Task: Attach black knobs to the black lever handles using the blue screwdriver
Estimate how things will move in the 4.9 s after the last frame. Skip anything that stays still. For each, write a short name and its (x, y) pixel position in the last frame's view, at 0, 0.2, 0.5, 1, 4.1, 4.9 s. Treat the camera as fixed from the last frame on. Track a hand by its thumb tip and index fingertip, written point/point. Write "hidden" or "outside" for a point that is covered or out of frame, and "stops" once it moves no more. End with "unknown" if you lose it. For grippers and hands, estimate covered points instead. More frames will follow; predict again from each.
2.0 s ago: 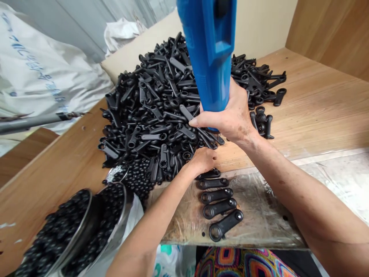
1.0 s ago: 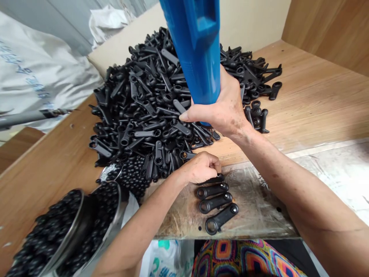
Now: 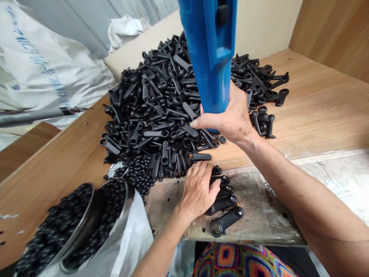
blue electric screwdriver: (210, 52) (212, 51) (213, 48) (213, 61) hidden (217, 135)
left hand: (218, 180)/(214, 165) (224, 187)/(216, 168) (228, 193)/(219, 174) (240, 220)/(221, 176) stops
right hand: (199, 119)/(201, 93) (197, 121)/(199, 90) (196, 121)/(199, 90) (192, 125)/(202, 104) unknown

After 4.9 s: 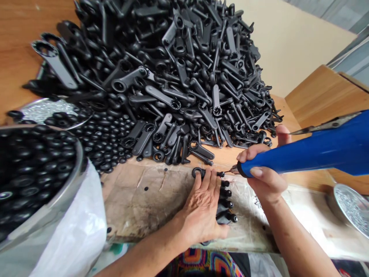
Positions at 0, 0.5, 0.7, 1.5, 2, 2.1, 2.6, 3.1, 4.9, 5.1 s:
blue electric screwdriver: (314, 152) (311, 155) (309, 156) outside outside outside hidden hidden (341, 200) (332, 200)
right hand: (253, 168)/(280, 131) (242, 173)/(270, 132) (236, 175)/(263, 135) (289, 205)/(313, 157) (286, 203)/(306, 159) (282, 203)/(304, 155) unknown

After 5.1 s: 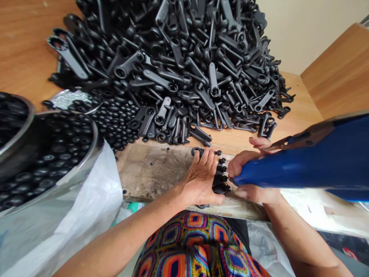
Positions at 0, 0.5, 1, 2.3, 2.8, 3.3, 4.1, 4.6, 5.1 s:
blue electric screwdriver: (311, 162) hidden hidden (318, 171) hidden hidden hidden hidden hidden
bunch of black lever handles: (219, 177) (218, 176) (217, 176) (219, 176) (217, 175) (212, 174) outside (16, 250) hidden
left hand: (224, 198)/(217, 157) (224, 197)/(219, 157) (228, 202)/(218, 157) (227, 202)/(217, 157) (224, 200)/(217, 157) (214, 183)/(221, 160) outside outside (183, 151)/(180, 145)
right hand: (233, 196)/(236, 170) (301, 202)/(303, 130) (282, 202)/(282, 133) (257, 210)/(254, 153) (273, 235)/(260, 154) (333, 177)/outside unknown

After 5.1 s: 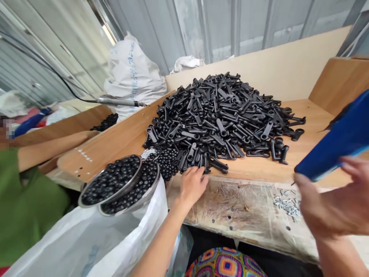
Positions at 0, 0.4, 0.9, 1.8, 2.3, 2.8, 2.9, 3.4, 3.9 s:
blue electric screwdriver: (340, 140) (334, 190) stops
black lever handle: hidden (205, 157) (207, 192) (215, 192) (212, 193) (209, 193) (211, 199) (201, 196) (193, 196)
black lever handle: (218, 167) (215, 164) (237, 181) hidden hidden hidden hidden hidden hidden
black lever handle: (220, 163) (217, 161) (238, 176) hidden hidden hidden hidden hidden hidden
left hand: (205, 175)/(203, 171) (206, 171)/(205, 165) (216, 204)/(214, 192) (209, 204)/(213, 196) unknown
right hand: (281, 172)/(327, 157) (220, 171)/(221, 164) (241, 191)/(244, 188) (205, 174)/(204, 178) (136, 168)/(131, 168) (147, 155)/(147, 158) (163, 161)/(163, 164) (178, 163)/(173, 159) (176, 162)/(171, 159)

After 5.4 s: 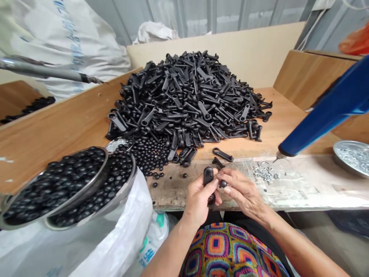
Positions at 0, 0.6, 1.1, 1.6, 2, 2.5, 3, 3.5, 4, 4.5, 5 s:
black lever handle: (209, 183) (226, 197) (225, 197) (219, 186) (217, 185) (217, 183) (219, 184) (214, 181) (211, 180) (199, 176) (203, 187)
round black knob: (223, 183) (239, 194) (234, 187) (233, 185) (230, 183) (226, 182) (224, 182) (220, 180) (218, 179) (206, 176) (211, 185)
left hand: (218, 181)/(220, 175) (231, 191)/(235, 181) (233, 191)/(234, 181) (221, 189)/(218, 175) (217, 190)/(214, 175) (214, 190)/(213, 173) (215, 191)/(214, 175) (210, 188)/(210, 172) (208, 187)/(206, 171) (196, 183)/(202, 173) (197, 190)/(203, 188)
right hand: (227, 189)/(216, 179) (243, 200)/(235, 195) (238, 191)/(231, 186) (234, 190)/(234, 181) (232, 187)/(231, 178) (228, 183)/(226, 182) (227, 181)/(228, 186) (223, 180)/(222, 181) (220, 180)/(216, 180) (201, 180)/(200, 175) (213, 177)/(216, 176)

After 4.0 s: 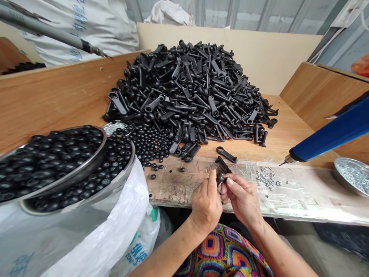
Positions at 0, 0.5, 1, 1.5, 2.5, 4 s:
black lever handle: (219, 179) (203, 174) (206, 186) (200, 186) stops
black lever handle: (224, 165) (224, 165) (224, 165) (196, 169) (182, 187) (219, 186)
round black knob: (225, 179) (211, 174) (213, 184) hidden hidden hidden
round black knob: hidden hidden hidden hidden (202, 173) (239, 189)
left hand: (214, 186)/(215, 169) (199, 181)/(206, 171) (198, 187)/(205, 187) (185, 198)/(190, 186) (190, 186)/(194, 187) (222, 190)/(223, 176)
right hand: (228, 181)/(223, 180) (207, 178)/(204, 173) (217, 177)/(219, 176) (204, 184)/(199, 184) (205, 177)/(197, 172) (243, 189)/(235, 188)

